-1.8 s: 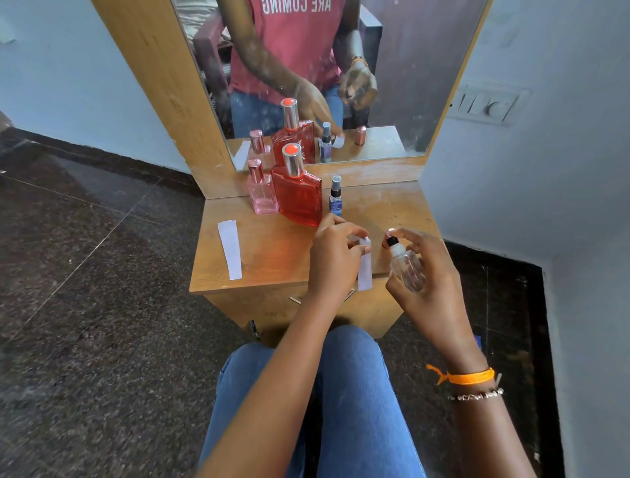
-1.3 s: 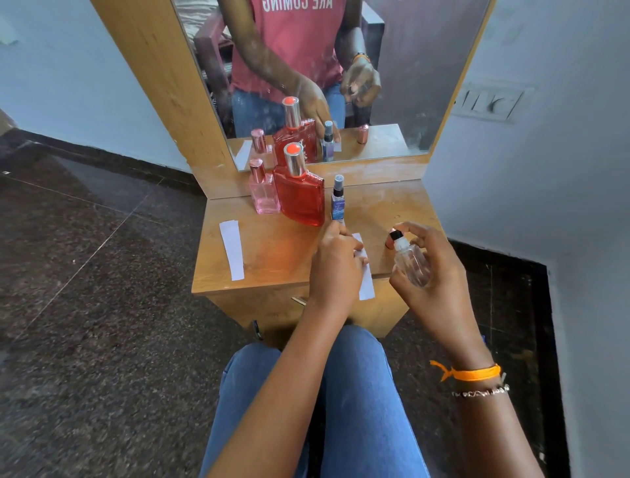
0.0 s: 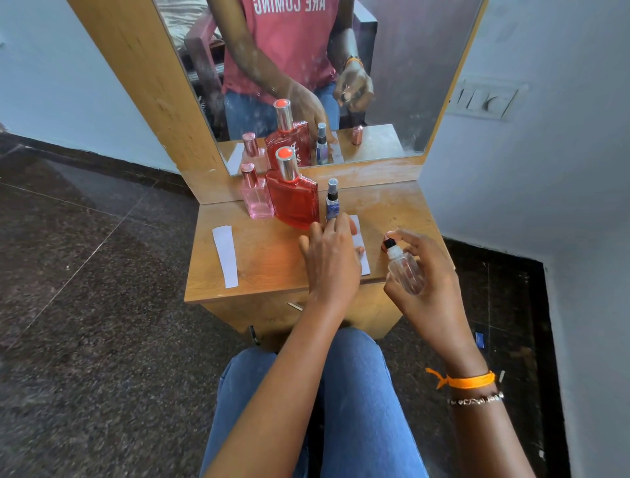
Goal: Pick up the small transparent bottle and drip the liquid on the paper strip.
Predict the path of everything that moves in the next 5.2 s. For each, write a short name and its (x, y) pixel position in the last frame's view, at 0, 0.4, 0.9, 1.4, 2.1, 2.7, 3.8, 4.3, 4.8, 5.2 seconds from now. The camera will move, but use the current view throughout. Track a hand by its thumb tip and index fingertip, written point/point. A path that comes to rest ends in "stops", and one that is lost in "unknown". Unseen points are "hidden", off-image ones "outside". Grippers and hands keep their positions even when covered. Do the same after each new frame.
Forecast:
small clear glass bottle: (405, 270) (415, 260) (387, 270) (369, 268) (371, 272) (378, 225) (358, 199) (355, 205) stops
rose metallic cap of clear bottle: (386, 241) (386, 241) (392, 235) (397, 229) (384, 238) (391, 195) (368, 170) (360, 178) stops
left hand: (362, 242)/(354, 226) (351, 238)/(360, 229) (383, 279)/(385, 262) (364, 273)/(364, 257) (363, 274)/(367, 256) (348, 259)/(348, 226) (362, 263)/(367, 249) (356, 262)/(365, 246) stops
right hand: (387, 281)/(386, 235) (387, 261)/(418, 231) (397, 241)/(402, 218) (390, 231)/(403, 211) (380, 237)/(396, 230) (381, 229)/(403, 187) (363, 200)/(382, 160) (359, 206)/(374, 167) (357, 207)/(371, 167) (370, 211)/(389, 172)

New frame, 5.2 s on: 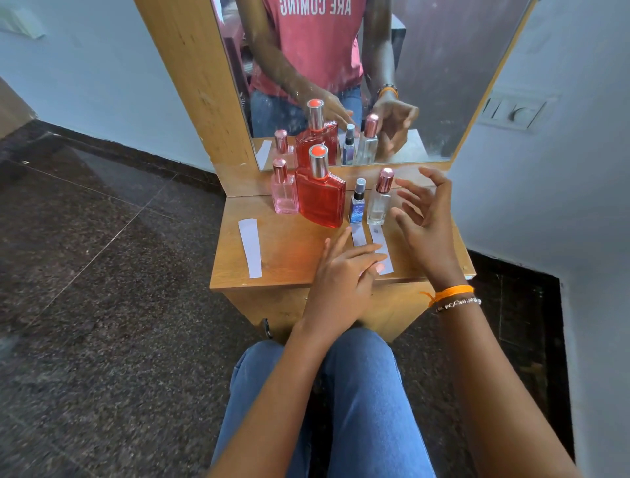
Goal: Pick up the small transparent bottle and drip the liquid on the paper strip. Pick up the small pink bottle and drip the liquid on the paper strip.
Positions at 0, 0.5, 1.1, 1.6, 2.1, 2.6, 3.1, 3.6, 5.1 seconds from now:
left hand: (374, 261)/(384, 249) (246, 256)/(241, 236) (256, 253)/(242, 233) (257, 254)/(243, 231) (257, 255)/(242, 231) (257, 255)/(242, 231) (254, 253)/(241, 233) (242, 244)/(243, 228) (257, 235)/(252, 233)
right hand: (394, 213)/(416, 176) (282, 252)/(271, 249) (255, 236)/(252, 219) (246, 230)/(246, 218) (251, 235)/(244, 216) (247, 232)/(250, 208) (247, 221)/(256, 196) (255, 211)/(265, 190) (267, 173)/(260, 172)

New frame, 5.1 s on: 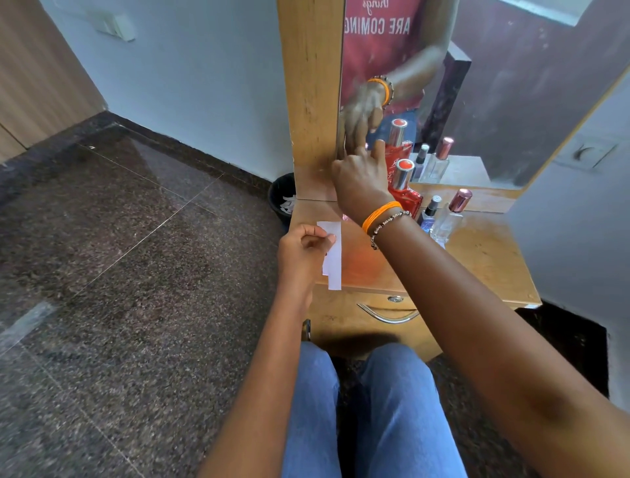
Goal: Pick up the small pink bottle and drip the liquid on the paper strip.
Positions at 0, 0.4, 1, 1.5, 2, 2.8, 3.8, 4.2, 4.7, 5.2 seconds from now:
small pink glass bottle: hidden (338, 209) (373, 255) (365, 258) (365, 259) (406, 261) (413, 281) (406, 273) (414, 277) (406, 273)
pink metallic cap of pink bottle: hidden hidden (372, 219) (417, 216) (401, 259) hidden hidden hidden hidden hidden
white paper strip: (333, 255) (324, 257) (350, 242) (350, 262) (350, 262) (365, 270) (368, 277) (371, 283) (378, 287) (379, 288)
left hand: (330, 236)/(327, 233) (321, 242)/(330, 233) (376, 252)/(362, 232) (374, 261)/(364, 245) (373, 263)/(362, 243) (365, 249)/(379, 239) (371, 260)/(379, 242) (372, 254)/(379, 243) (370, 259)/(373, 250) (372, 258)/(372, 245)
right hand: (347, 180)/(339, 179) (358, 174)/(334, 159) (378, 216)/(363, 205) (401, 226)/(418, 205) (392, 263)/(398, 231) (396, 248)/(416, 224) (394, 276)/(410, 235) (376, 275)/(391, 233) (383, 280)/(396, 237) (379, 280)/(386, 235)

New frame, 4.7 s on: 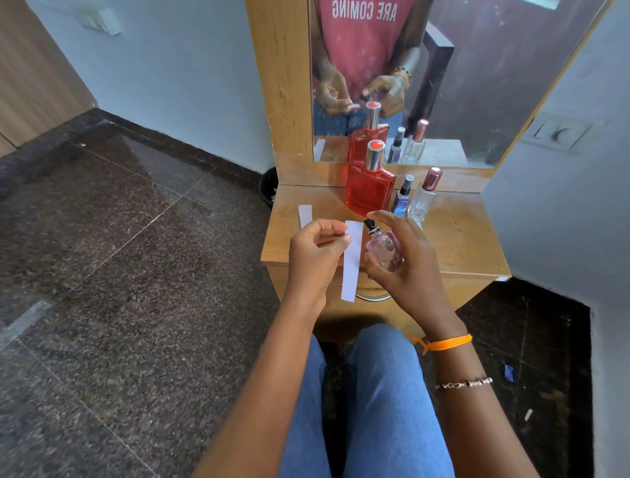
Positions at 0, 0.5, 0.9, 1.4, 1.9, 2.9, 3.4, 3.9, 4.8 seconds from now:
small pink glass bottle: (385, 250) (378, 247) (377, 249) (378, 250) (389, 251) (395, 247) (394, 244) (364, 241) (369, 246)
pink metallic cap of pink bottle: hidden hidden hidden hidden (376, 237) (376, 237) (376, 237) (378, 227) (381, 209)
white paper strip: (351, 261) (352, 263) (354, 265) (354, 266) (349, 262) (348, 235) (344, 231) (340, 228) (340, 228)
left hand: (346, 236)/(347, 227) (347, 236)/(346, 222) (348, 238)/(345, 223) (350, 239)/(343, 222) (346, 241)/(352, 230) (344, 228)/(348, 214) (345, 225)/(358, 218) (361, 246)/(360, 225) (365, 244)/(368, 225)
right hand: (358, 255)/(368, 213) (354, 256)/(359, 212) (356, 255)/(362, 212) (356, 255)/(366, 215) (372, 261)/(379, 216) (377, 248)/(394, 209) (373, 237)/(402, 203) (395, 236)/(383, 210) (372, 222)/(381, 196)

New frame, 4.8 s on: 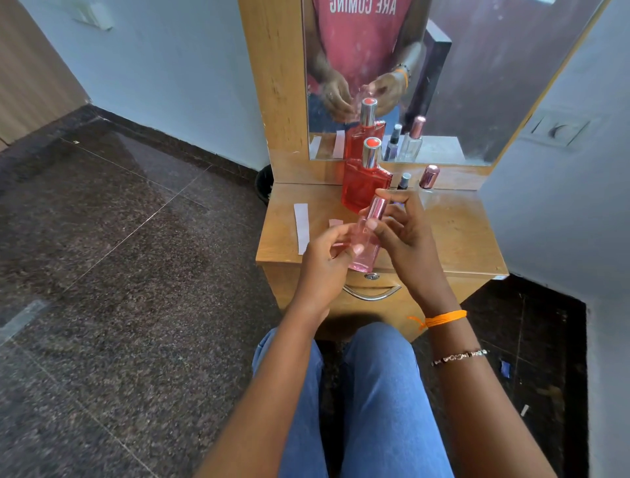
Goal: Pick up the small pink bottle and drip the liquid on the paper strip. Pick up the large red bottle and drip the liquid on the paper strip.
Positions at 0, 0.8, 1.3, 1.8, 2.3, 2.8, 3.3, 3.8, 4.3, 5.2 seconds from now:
small pink glass bottle: (365, 245) (379, 253) (403, 255) (482, 254) (478, 225) (452, 201) stops
pink metallic cap of pink bottle: (377, 208) (392, 218) (418, 222) (503, 223) (494, 200) (458, 177) stops
white paper strip: (336, 227) (337, 247) (362, 245) (446, 239) (444, 247) (439, 242) stops
white paper strip: (302, 229) (302, 229) (302, 229) (302, 229) (302, 229) (302, 229) (302, 229) (302, 229) (304, 229) (335, 237)
left hand: (361, 243)/(365, 224) (342, 227)/(321, 224) (372, 231)/(356, 226) (438, 233)/(441, 228) (441, 242)/(438, 231) (435, 236)/(435, 224) (428, 238)/(432, 221) (343, 242)/(354, 229) (302, 244)/(294, 226) (329, 222)/(331, 224)
right hand: (368, 221)/(377, 195) (378, 240)/(394, 207) (401, 242)/(421, 210) (474, 243)/(506, 214) (475, 217)/(503, 184) (450, 199)/(470, 155) (464, 214)/(492, 180) (380, 245)/(375, 242) (303, 221)/(302, 204) (342, 224)/(360, 200)

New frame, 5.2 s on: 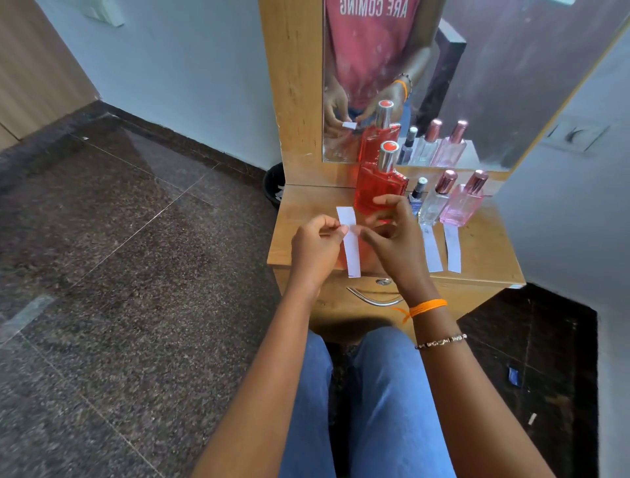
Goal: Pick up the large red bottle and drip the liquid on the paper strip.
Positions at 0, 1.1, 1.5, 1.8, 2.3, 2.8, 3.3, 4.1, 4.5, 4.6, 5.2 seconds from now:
large red perfume bottle: (380, 190) (378, 222) (379, 226) (379, 226) (383, 225) (380, 226) (384, 224) (371, 216) (376, 208) (371, 208) (359, 213)
silver cap with red top: (388, 157) (386, 188) (387, 191) (387, 190) (391, 189) (393, 185) (418, 171) (402, 252) stops
white paper strip: (349, 241) (336, 236) (342, 242) (344, 264) stops
left hand: (342, 225)/(344, 228) (332, 219)/(340, 211) (337, 233)/(340, 224) (363, 206)/(364, 186) (391, 222)/(388, 196) (384, 222)/(390, 197) (394, 221)/(390, 194) (384, 205)/(369, 169) (390, 204)/(376, 161) (385, 204)/(372, 163) (371, 207)/(353, 168)
right hand: (355, 228)/(374, 205) (386, 220)/(394, 196) (385, 223)/(393, 199) (387, 202)/(403, 182) (388, 198)/(386, 187) (373, 197)/(381, 184) (412, 184)/(403, 158) (390, 256)/(409, 230) (379, 218)/(397, 173) (382, 215)/(399, 174) (389, 249)/(408, 209)

